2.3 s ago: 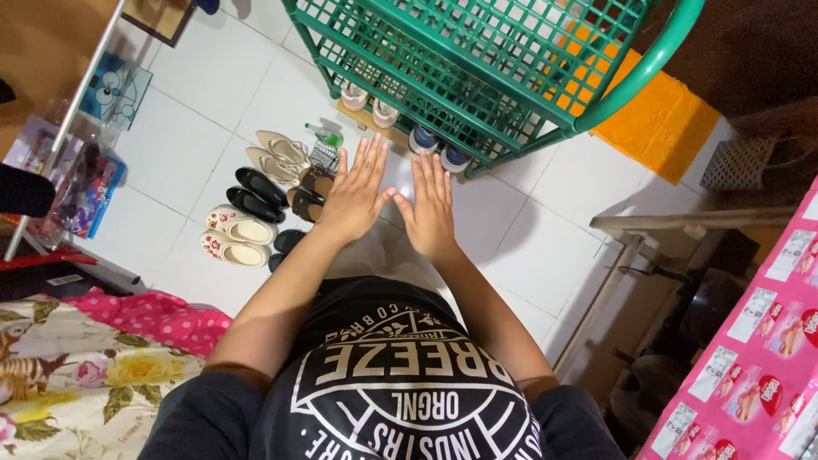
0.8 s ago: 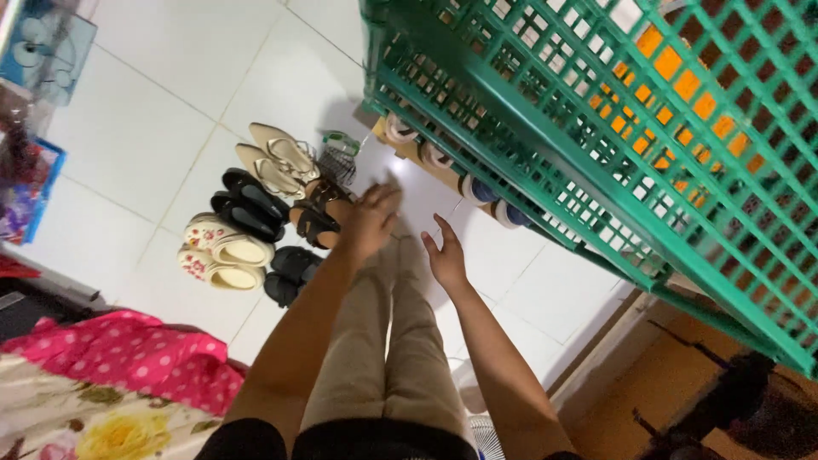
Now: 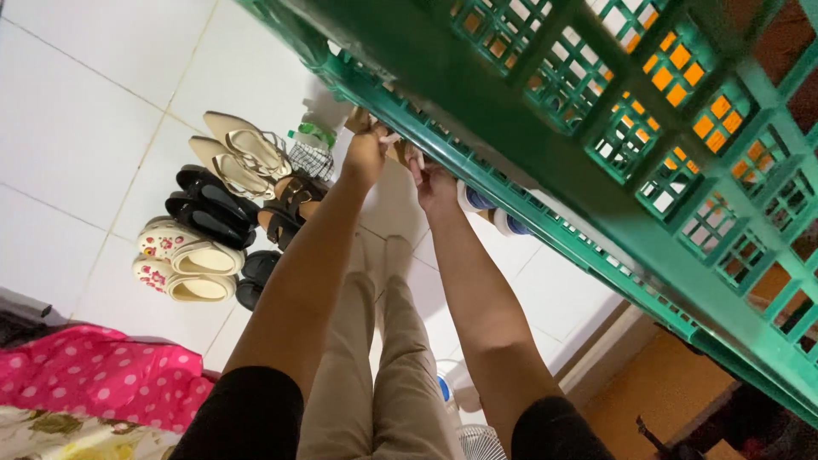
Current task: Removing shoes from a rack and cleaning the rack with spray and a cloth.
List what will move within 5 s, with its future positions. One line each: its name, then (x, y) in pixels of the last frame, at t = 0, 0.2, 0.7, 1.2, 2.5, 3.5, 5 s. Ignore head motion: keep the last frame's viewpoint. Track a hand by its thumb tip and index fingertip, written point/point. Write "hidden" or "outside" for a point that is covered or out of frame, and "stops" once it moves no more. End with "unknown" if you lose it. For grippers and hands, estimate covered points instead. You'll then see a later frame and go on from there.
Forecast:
pink and white sneaker: (377, 124) (381, 143) (335, 256) outside (209, 404) (212, 302) (212, 302)
pink and white sneaker: (417, 153) (421, 167) (389, 278) outside (205, 381) (216, 269) (216, 269)
left hand: (385, 140)/(385, 135) (386, 168)/(390, 156) (363, 299)/(362, 283) (272, 427)/(266, 414) (308, 402)/(285, 400) (303, 377)/(291, 371) (358, 309)/(354, 279)
right hand: (426, 158)/(425, 145) (422, 183)/(428, 167) (413, 296)/(426, 257) (326, 406)/(331, 335) (306, 377)/(301, 340) (331, 327)/(331, 300) (370, 299)/(374, 267)

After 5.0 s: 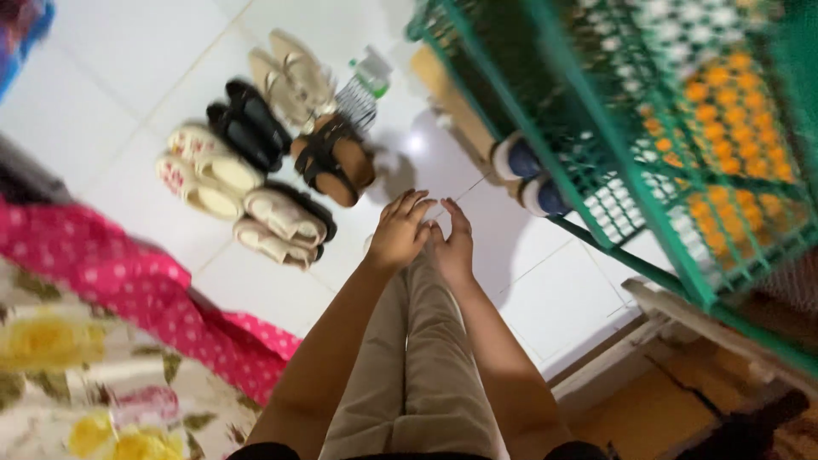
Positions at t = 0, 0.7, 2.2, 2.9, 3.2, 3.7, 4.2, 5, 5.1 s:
blue sneaker: (516, 158) (458, 123) (303, 176) (246, 177) (253, 94) outside outside (334, 8) (321, 6)
blue sneaker: (546, 195) (487, 153) (356, 155) (284, 140) (298, 57) outside outside outside outside
left hand: (428, 224)/(433, 200) (453, 149)/(465, 115) (335, 250)/(327, 245) (295, 239)/(285, 235) (295, 164)/(287, 158) (318, 16)/(309, 10) (325, 7)/outside (344, 41)/(344, 36) (335, 42)/(330, 32)
right hand: (433, 223)/(444, 201) (469, 175)/(504, 163) (390, 238)/(387, 224) (345, 218)/(341, 203) (351, 152)/(351, 136) outside outside (368, 30)/(364, 14) (367, 36)/(358, 18)

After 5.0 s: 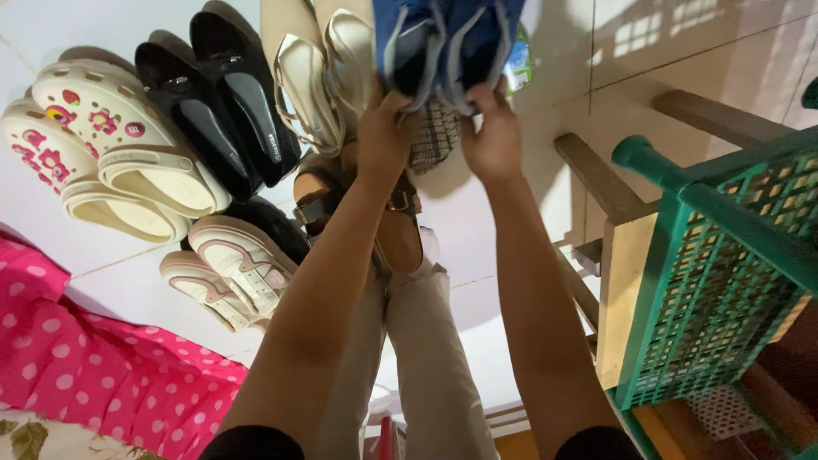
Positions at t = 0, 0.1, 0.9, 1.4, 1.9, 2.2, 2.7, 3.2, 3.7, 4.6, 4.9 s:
blue sneaker: hidden (404, 33) (363, 78) (336, 124) (397, 135) (410, 139) (409, 124) hidden hidden hidden hidden
blue sneaker: (478, 49) (463, 48) (477, 73) (477, 73) (477, 73) (484, 92) (463, 109) hidden hidden hidden hidden
green spray bottle: (516, 61) (516, 61) (497, 94) (502, 149) (471, 160) (470, 160) (470, 160) (470, 160) (453, 185) outside hidden
left hand: (415, 113)/(417, 103) (404, 119)/(400, 102) (407, 110)/(398, 102) (416, 118)/(412, 104) (422, 110)/(423, 82) (428, 110)/(425, 90) (426, 107)/(424, 87) (404, 169)/(402, 144) (415, 217)/(417, 192) outside/(441, 448) outside
right hand: (464, 115)/(470, 93) (461, 125)/(459, 100) (473, 113)/(516, 95) (471, 167)/(521, 157) (487, 171)/(509, 152) (481, 121)/(529, 80) (489, 115)/(504, 106) (513, 159)/(513, 144) (434, 210)/(455, 159) outside outside

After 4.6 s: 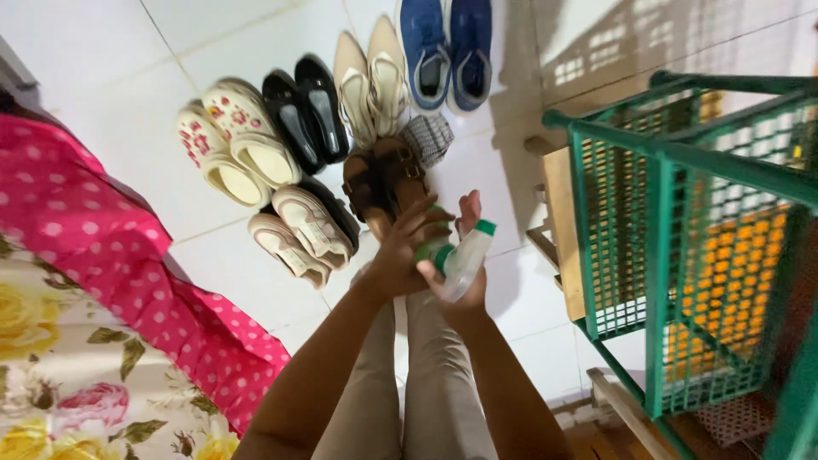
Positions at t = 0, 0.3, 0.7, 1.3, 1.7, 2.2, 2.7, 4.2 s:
green spray bottle: (450, 252) (416, 356) outside hidden hidden outside outside outside
left hand: (453, 273)/(452, 236) (412, 325)/(420, 276) (428, 425)/(408, 363) outside outside outside outside outside
right hand: (417, 264)/(475, 210) (370, 322)/(430, 253) outside unknown

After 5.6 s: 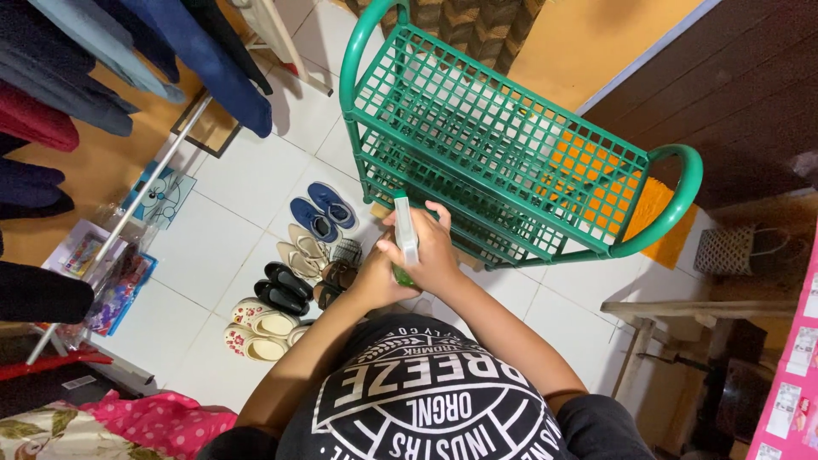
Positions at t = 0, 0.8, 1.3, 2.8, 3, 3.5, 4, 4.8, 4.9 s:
green spray bottle: (404, 248) (399, 242) (409, 254) (493, 325) (491, 324) (472, 314) (429, 300) stops
left hand: (423, 290)/(415, 231) (417, 286)/(413, 236) (423, 289)/(416, 235) (486, 359)/(491, 309) (481, 358)/(487, 316) (464, 353)/(472, 307) (433, 335)/(433, 292) (431, 339)/(429, 297) (436, 340)/(436, 297)
right hand: (379, 245)/(391, 221) (375, 238)/(386, 214) (391, 222)/(401, 217) (509, 291)/(508, 294) (508, 295)/(505, 299) (479, 287)/(479, 287) (421, 269)/(430, 266) (418, 272)/(428, 272) (424, 271)/(434, 275)

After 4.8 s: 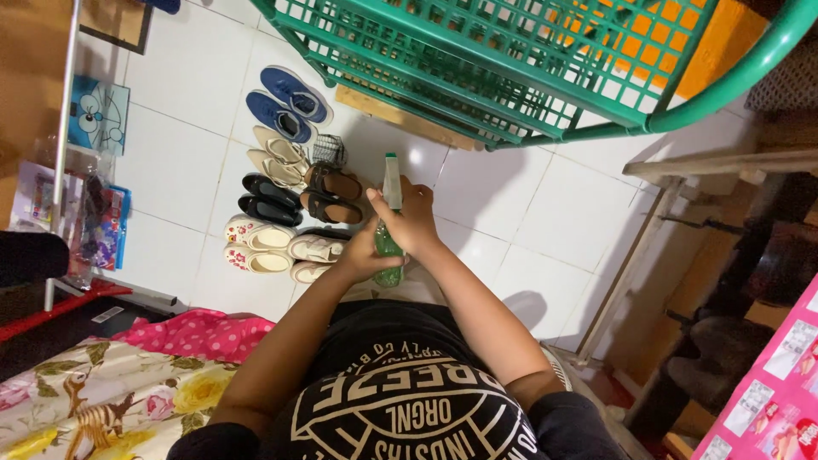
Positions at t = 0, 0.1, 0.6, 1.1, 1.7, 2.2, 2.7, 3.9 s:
green spray bottle: (389, 227) (395, 225) (429, 229) (442, 230) (428, 236) (414, 254) (427, 262) (382, 229)
left hand: (404, 261)/(394, 214) (409, 262)/(401, 213) (433, 267)/(426, 209) (442, 269)/(434, 211) (432, 275)/(422, 217) (425, 294)/(420, 247) (440, 300)/(430, 249) (398, 261)/(382, 213)
right hand: (369, 196)/(383, 189) (376, 192)/(392, 190) (429, 188)/(431, 194) (449, 193)/(450, 197) (426, 203)/(432, 201) (397, 227)/(408, 224) (416, 235)/(425, 232) (374, 233)/(382, 199)

